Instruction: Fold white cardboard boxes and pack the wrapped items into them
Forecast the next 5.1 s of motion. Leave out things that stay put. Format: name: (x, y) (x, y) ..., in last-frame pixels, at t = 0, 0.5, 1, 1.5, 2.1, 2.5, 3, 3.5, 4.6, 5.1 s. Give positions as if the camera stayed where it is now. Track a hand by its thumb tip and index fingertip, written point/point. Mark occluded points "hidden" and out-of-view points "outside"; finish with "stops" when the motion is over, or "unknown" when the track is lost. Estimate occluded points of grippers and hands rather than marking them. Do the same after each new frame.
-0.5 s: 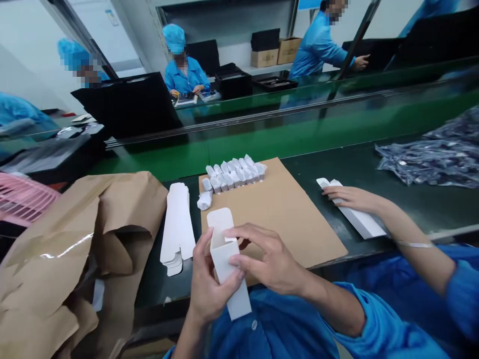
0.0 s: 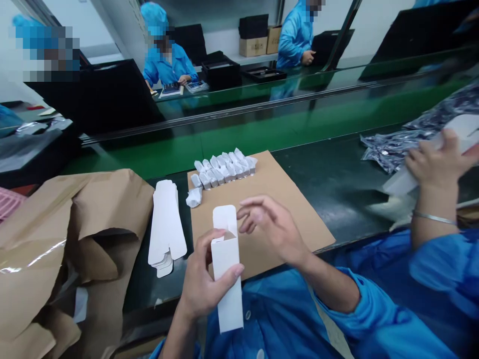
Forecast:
white cardboard box: (228, 276) (232, 281) (241, 276) (238, 272) (236, 279) (207, 251) (223, 246) (215, 247) (232, 257) (235, 248)
small white wrapped item: (194, 197) (194, 197) (194, 197) (194, 197) (194, 197) (194, 197) (194, 198) (254, 208) (252, 237) hidden
left hand: (237, 261)/(223, 233) (240, 266)/(236, 234) (247, 263)/(233, 238) (249, 266)/(224, 227) (243, 264)/(228, 243) (201, 236)/(177, 234) (220, 262)/(213, 239) (217, 258)/(205, 245) (238, 273)/(229, 250) (239, 260)/(230, 237)
right hand: (247, 213)/(238, 205) (239, 222)/(240, 228) (243, 246)/(239, 234) (241, 237)/(240, 235) (236, 252)/(235, 252) (223, 287)/(220, 229) (197, 197)/(191, 202) (246, 216)/(244, 192) (261, 236)/(258, 236) (262, 234)/(243, 217)

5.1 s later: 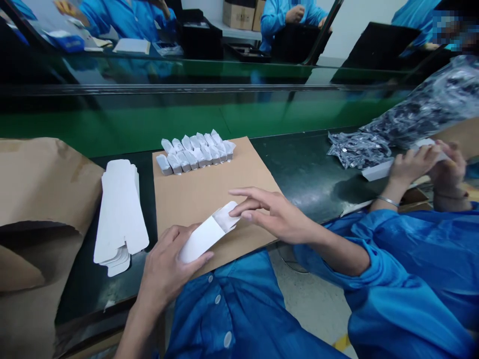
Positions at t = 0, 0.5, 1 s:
white cardboard box: (205, 237) (248, 198) (306, 182)
left hand: (209, 250)/(201, 226) (233, 225)/(210, 191) (125, 208)/(89, 189)
right hand: (236, 224)/(216, 205) (250, 198)/(251, 183) (248, 182)/(249, 166)

